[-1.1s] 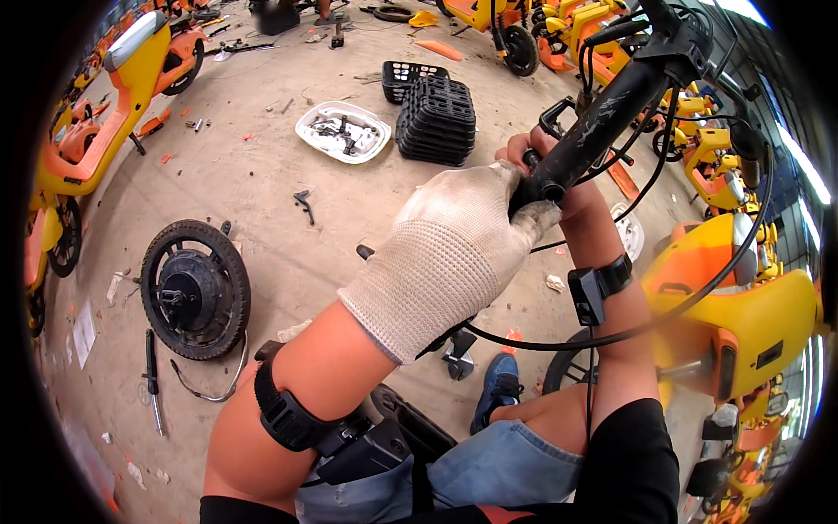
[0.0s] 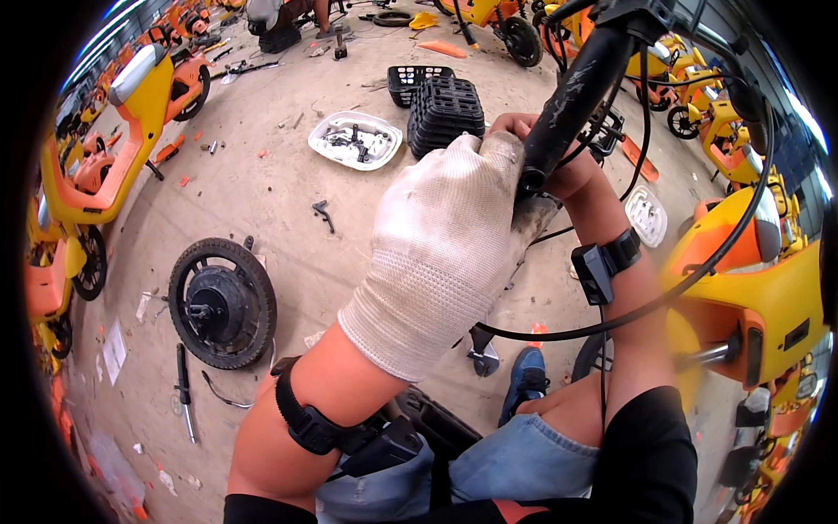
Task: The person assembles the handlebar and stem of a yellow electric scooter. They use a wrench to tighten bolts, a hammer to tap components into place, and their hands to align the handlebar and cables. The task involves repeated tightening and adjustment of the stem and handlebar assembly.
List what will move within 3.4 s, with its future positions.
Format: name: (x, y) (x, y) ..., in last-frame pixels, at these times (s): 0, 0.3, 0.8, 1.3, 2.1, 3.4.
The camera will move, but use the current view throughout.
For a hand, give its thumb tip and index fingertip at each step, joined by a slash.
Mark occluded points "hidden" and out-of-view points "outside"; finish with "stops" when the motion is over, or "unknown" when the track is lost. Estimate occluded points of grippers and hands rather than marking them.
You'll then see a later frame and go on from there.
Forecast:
black handlebar and stem assembly: (579, 89) (568, 85) (541, 80) (546, 81) (517, 104) (562, 110)
small black stem bolt: (530, 182) (520, 181) (502, 180) (528, 182) hidden hidden
left hand: (531, 201)/(499, 173) (537, 190)/(502, 166) (500, 203)/(487, 159) (515, 199)/(520, 169) (505, 189)/(501, 165) (521, 197)/(512, 181)
right hand: (522, 139)/(493, 139) (507, 140)/(481, 141) (506, 136)/(480, 143) (503, 129)/(478, 139) (497, 110)/(475, 136) (520, 116)/(497, 110)

